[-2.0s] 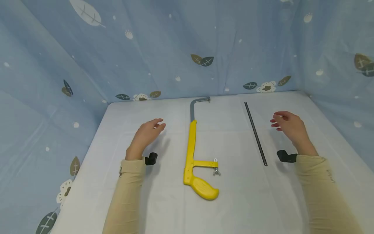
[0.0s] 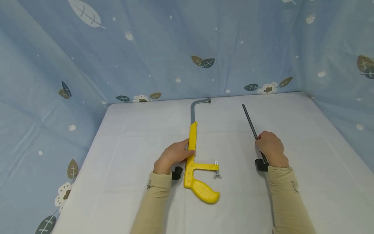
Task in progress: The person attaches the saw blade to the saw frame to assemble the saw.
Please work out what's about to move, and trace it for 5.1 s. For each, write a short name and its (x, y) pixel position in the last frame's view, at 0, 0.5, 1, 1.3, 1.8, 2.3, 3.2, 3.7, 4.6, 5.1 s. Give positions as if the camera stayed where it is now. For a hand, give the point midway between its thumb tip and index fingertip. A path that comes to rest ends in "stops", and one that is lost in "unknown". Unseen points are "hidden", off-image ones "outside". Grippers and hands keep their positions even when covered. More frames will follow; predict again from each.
thin dark hacksaw blade: (255, 135) (255, 135) (254, 132) (247, 124) (229, 125) (220, 129) (217, 130) (217, 130) (214, 131) (213, 131)
right hand: (260, 143) (259, 141) (257, 139) (248, 131) (229, 131) (221, 132) (218, 133) (218, 134) (215, 137) (215, 137)

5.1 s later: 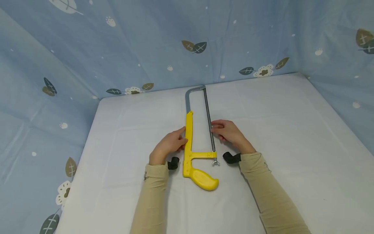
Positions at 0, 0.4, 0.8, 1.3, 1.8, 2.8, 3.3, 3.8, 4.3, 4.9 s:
right hand: (211, 127) (212, 126) (211, 127) (213, 144) (214, 164) (216, 169) stops

